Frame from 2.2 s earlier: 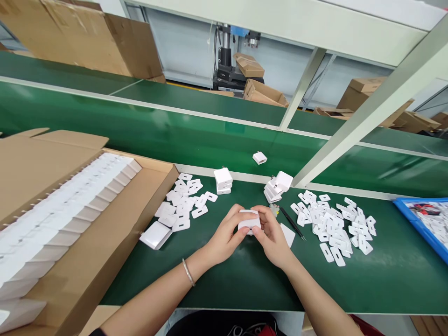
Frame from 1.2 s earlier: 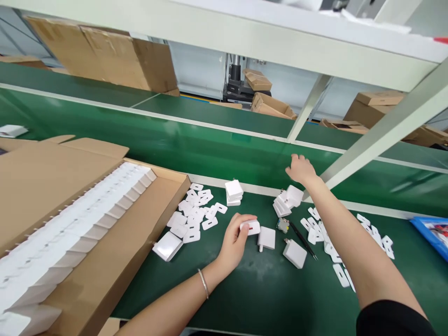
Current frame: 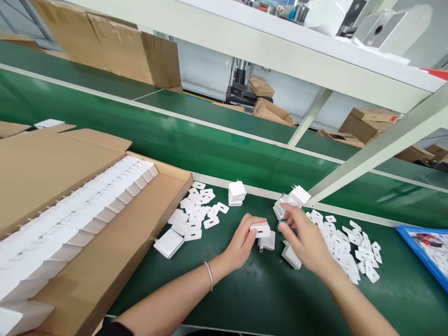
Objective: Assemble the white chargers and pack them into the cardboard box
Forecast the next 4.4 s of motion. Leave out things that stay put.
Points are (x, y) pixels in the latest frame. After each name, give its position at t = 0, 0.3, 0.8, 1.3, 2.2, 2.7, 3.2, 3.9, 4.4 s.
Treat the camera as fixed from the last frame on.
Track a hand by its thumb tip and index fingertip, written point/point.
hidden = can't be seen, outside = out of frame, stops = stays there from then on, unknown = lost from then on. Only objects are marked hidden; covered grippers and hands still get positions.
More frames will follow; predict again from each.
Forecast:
white charger: (260, 230) (261, 234) (260, 229) (239, 183) (244, 185) (126, 194) (110, 211) (102, 245) (102, 245)
stack of white chargers: (237, 193) (237, 193) (237, 193) (237, 193) (233, 184) (118, 204) (109, 223) (109, 227) (79, 261)
left hand: (255, 228)/(266, 222) (259, 237)/(270, 231) (260, 236)/(260, 217) (238, 187)/(233, 177) (219, 195)/(225, 182) (114, 214)/(95, 191) (101, 244)/(97, 227) (128, 227)/(132, 214) (101, 248)/(113, 220)
right hand: (283, 218)/(281, 204) (266, 235)/(261, 223) (262, 237)/(259, 217) (242, 187)/(238, 173) (233, 191)/(240, 170) (129, 206)/(131, 187) (129, 230)/(114, 213) (153, 207)/(136, 197) (158, 207)/(153, 210)

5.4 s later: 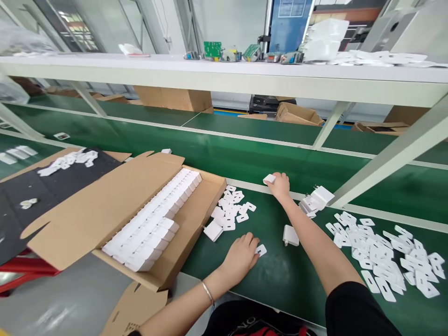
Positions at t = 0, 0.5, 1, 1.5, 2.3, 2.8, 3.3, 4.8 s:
white charger: (270, 179) (270, 207) (273, 209) (277, 215) (280, 225) (277, 227) (283, 250) (285, 256)
black tweezers: (301, 207) (301, 207) (301, 207) (301, 207) (301, 207) (323, 240) (344, 261) (325, 272)
white slotted cover plate: (261, 250) hidden hidden hidden (242, 219) stops
left hand: (255, 252)/(258, 242) (257, 242)/(264, 238) (270, 218)/(277, 203) (273, 212)/(279, 209) (275, 214)/(285, 221) (287, 238)/(278, 225) (285, 268)/(283, 249) (284, 271)/(284, 254)
right hand: (266, 181)/(271, 177) (290, 228)/(287, 220) (336, 242)/(340, 245) (334, 242)/(339, 244) (333, 240)/(336, 240) (334, 249)/(335, 252) (341, 252)/(322, 250) (305, 259)/(302, 256)

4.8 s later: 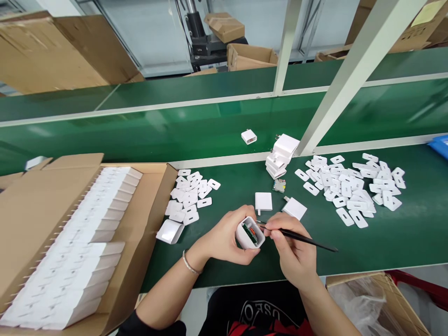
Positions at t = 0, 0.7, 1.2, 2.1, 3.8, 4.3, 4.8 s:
white charger: (250, 233) (249, 232) (249, 232) (247, 222) (242, 189) (243, 205) (238, 205)
black tweezers: (298, 236) (295, 237) (296, 236) (300, 252) (304, 208) stops
white charger: (249, 136) (249, 136) (249, 136) (249, 136) hidden (210, 162) (208, 167)
white charger: (35, 162) (35, 162) (35, 162) (35, 162) (35, 162) (35, 162) (196, 143)
left hand: (255, 248)/(251, 229) (254, 247)/(251, 228) (254, 247)/(250, 228) (253, 225)/(250, 215) (248, 188)/(241, 185) (246, 205)/(237, 199) (243, 203)/(232, 198)

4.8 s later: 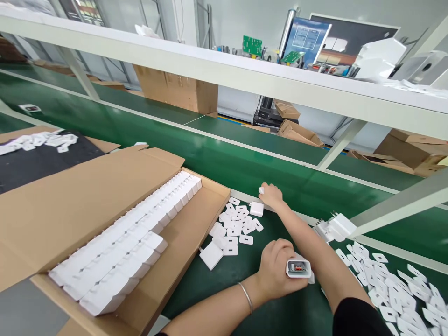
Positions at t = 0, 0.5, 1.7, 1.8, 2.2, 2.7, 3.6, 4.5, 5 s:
white charger: (298, 268) (291, 254) (303, 268) (300, 267) (297, 264) (301, 261) (301, 261) (299, 253) (296, 250)
white charger: (262, 190) (279, 214) stops
white slotted cover plate: hidden (346, 258) (327, 267) (313, 269) (298, 265) (301, 266) (301, 264) (300, 258) (298, 256)
left hand: (300, 268)/(297, 259) (294, 257)/(289, 249) (302, 266)/(305, 263) (297, 262)/(303, 261) (297, 258)/(302, 256) (304, 264)/(306, 255) (300, 257)/(306, 258) (296, 252)/(303, 247) (296, 248)/(292, 237)
right hand: (260, 195)/(262, 189) (346, 257)/(337, 255) (340, 270)/(328, 260) (324, 268)/(313, 264) (304, 258)/(300, 250) (308, 259)/(297, 253) (302, 258)/(293, 253) (302, 258)/(297, 238) (296, 260)/(298, 240)

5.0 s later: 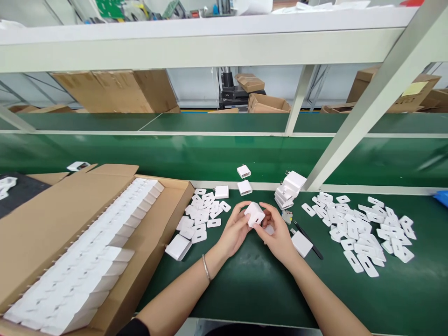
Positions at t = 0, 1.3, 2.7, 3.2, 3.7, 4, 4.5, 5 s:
white charger: (254, 215) (248, 213) (240, 204) (233, 203) (235, 204) (237, 205) (238, 205) (245, 206)
white charger: (244, 171) (244, 171) (321, 215) (252, 200) (256, 198) stops
white slotted cover plate: (256, 219) (249, 213) (243, 207) (236, 205) (239, 207) (241, 208) (241, 210) hidden
left hand: (251, 213)/(251, 205) (244, 209)/(255, 207) (244, 204)/(241, 196) (237, 202)/(236, 192) (240, 203)/(236, 196) (243, 205)/(239, 198) (248, 208)/(237, 196) (260, 213)/(251, 201)
right hand: (255, 223)/(258, 205) (366, 153)/(366, 144) (319, 215)/(323, 208) (257, 204)/(251, 193) (238, 214)/(237, 197) (242, 209)/(243, 202) (243, 202)/(252, 205) (233, 209)/(232, 210)

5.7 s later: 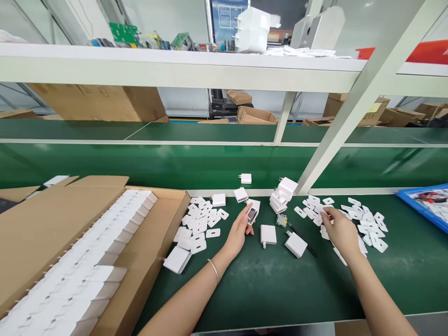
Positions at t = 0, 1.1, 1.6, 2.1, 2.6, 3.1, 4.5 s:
white charger: (251, 214) (259, 232) (253, 217) (246, 212) (240, 212) (239, 210) (140, 231)
white charger: (246, 178) (246, 178) (246, 178) (277, 189) (323, 206) (254, 204) (256, 199)
white slotted cover plate: (321, 210) (259, 232) (253, 217) (246, 212) (240, 212) (239, 210) hidden
left hand: (247, 213)/(252, 205) (258, 228)/(264, 223) (250, 213)/(256, 212) (247, 207)/(251, 206) (243, 204)/(247, 207) (233, 206)/(241, 202) (154, 231)/(144, 228)
right hand: (321, 213)/(318, 212) (262, 224)/(258, 224) (328, 189)/(325, 186) (309, 175)/(312, 176) (326, 215)/(320, 204) (258, 207)/(256, 195) unknown

